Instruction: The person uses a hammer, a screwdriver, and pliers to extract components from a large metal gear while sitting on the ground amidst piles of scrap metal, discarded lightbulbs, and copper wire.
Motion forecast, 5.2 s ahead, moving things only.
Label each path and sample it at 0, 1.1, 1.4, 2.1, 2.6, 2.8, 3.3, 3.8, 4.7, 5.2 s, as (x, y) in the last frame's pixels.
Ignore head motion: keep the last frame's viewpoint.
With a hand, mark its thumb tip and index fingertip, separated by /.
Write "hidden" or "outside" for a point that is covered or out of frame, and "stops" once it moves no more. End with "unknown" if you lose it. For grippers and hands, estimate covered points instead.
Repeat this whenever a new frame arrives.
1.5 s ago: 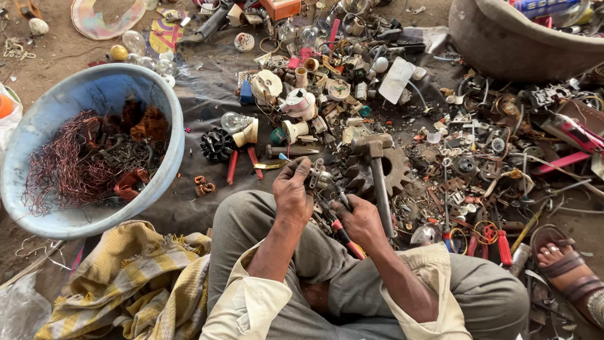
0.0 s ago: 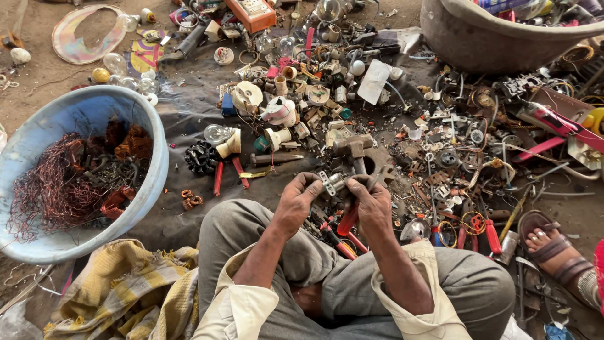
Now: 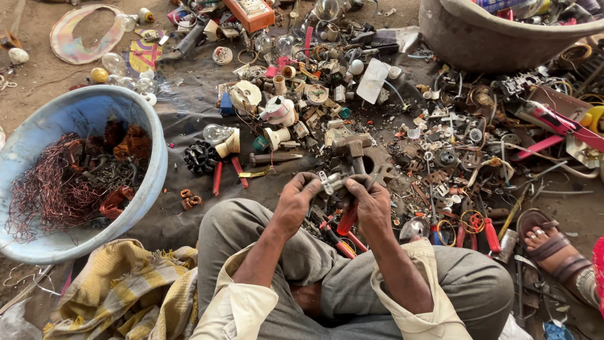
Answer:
small metal component with blue-tipped wire: (329, 183) (325, 193) (325, 195) (318, 194) (321, 196) (325, 198) (330, 202) (333, 194) (329, 182) (331, 181)
red-handled screwdriver: (352, 212) (349, 221) (348, 221) (340, 228) (350, 228) (351, 199) (352, 204) (354, 221) (352, 213) (351, 211)
left hand: (316, 182)/(323, 184) (321, 188)/(329, 193) (320, 190)/(328, 193) (307, 172)/(321, 190) (310, 172)/(324, 194) (314, 177)/(324, 195) (322, 180)/(324, 194) (328, 189)/(336, 195) (318, 191)/(311, 160) (318, 189)/(312, 158)
right hand: (351, 181)/(346, 180) (336, 192)/(337, 183) (337, 193)/(337, 183) (329, 202)/(325, 190) (334, 198)/(332, 193) (329, 200)/(327, 195) (335, 198)/(332, 195) (348, 181)/(342, 188) (344, 185)/(346, 175) (347, 188)/(349, 175)

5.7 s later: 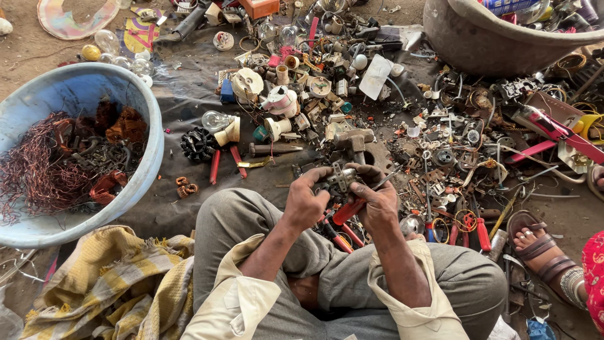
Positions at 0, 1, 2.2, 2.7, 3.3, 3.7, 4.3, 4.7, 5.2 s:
small metal component with blue-tipped wire: (340, 179) (288, 139) (301, 154) stops
red-handled screwdriver: (353, 207) (339, 219) (326, 204) (328, 204) (327, 204) (331, 204) stops
left hand: (326, 189)/(331, 171) (282, 117)/(291, 118) (296, 136)/(302, 139) stops
right hand: (355, 184)/(361, 170) (329, 202)/(324, 178) (321, 211)/(322, 191) (321, 213)/(325, 189) (322, 212)/(323, 187) (326, 210)/(325, 190) (336, 195)/(326, 185) (325, 207)/(326, 186) (326, 209)/(328, 187)

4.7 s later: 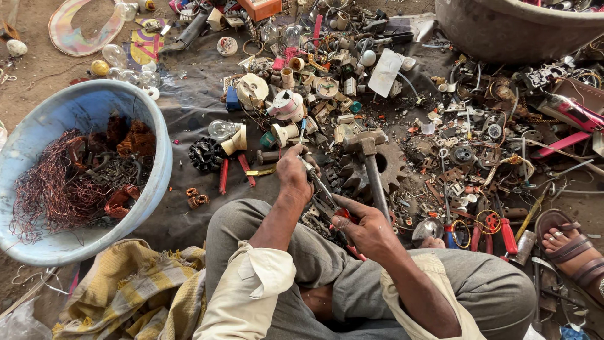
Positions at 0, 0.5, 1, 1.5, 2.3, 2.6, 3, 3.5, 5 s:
right hand: (332, 220)/(333, 196) (333, 221)/(335, 197) (326, 220)/(330, 196) (328, 224)/(330, 202) (338, 229)/(336, 200) (342, 217)/(343, 196) (339, 221)/(334, 202) (334, 224)/(333, 202) (345, 220)/(331, 204)

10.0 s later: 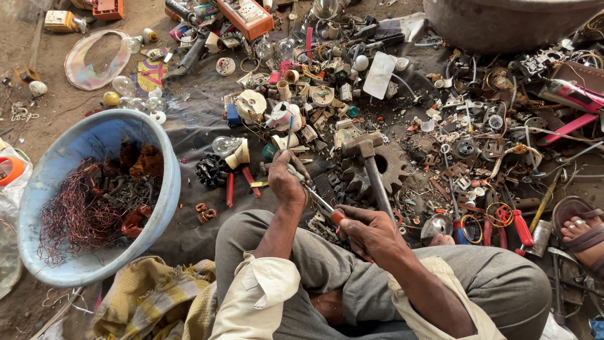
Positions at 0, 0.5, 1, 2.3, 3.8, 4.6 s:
small metal component with blue-tipped wire: (295, 171) (297, 168) (326, 175) (337, 174) (350, 163) (349, 165)
red-handled screwdriver: (338, 216) (348, 201) (335, 216) (337, 211) stops
left hand: (282, 153)/(291, 158) (282, 155)/(292, 155) (309, 157)/(316, 161) (329, 176)/(328, 178) (335, 175)/(338, 178) (337, 173)/(338, 175)
right hand: (345, 221)/(338, 208) (346, 209)/(345, 192) (345, 196)/(347, 179) (374, 190)/(377, 195) (374, 190)/(387, 201) (380, 193)/(390, 209)

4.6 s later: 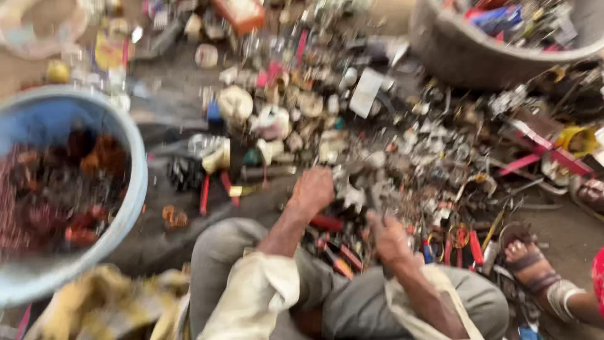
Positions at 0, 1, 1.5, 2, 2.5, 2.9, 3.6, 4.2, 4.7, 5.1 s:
hammer: (376, 189) (549, 236) (501, 164) (396, 190) (368, 198) (394, 189) (436, 173) (401, 179) (362, 191) (496, 153)
right hand: (368, 209)/(373, 223) (549, 244)/(493, 221) (455, 207)/(427, 206) (394, 218)/(387, 231) (371, 221)/(364, 231) (388, 217)/(382, 228) (408, 215)/(392, 220) (393, 215)/(391, 226) (368, 207)/(370, 218) (448, 214)/(429, 206)

